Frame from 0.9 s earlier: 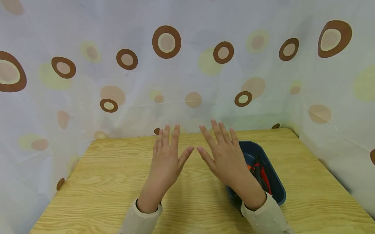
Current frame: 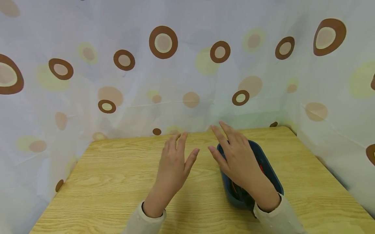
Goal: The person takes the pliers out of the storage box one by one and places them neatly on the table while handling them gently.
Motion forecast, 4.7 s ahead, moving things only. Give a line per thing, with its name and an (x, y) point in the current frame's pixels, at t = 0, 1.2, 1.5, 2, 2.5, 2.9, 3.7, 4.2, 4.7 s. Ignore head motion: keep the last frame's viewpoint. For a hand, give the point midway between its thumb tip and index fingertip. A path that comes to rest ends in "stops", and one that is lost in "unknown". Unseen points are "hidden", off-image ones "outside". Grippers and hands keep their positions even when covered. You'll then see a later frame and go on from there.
left hand: (197, 141) (200, 147) (200, 147) (202, 149) (203, 150) (207, 150) (230, 155) (243, 154) (248, 158)
right hand: (214, 137) (261, 136) (267, 139) (268, 148) (268, 156) (267, 159) stops

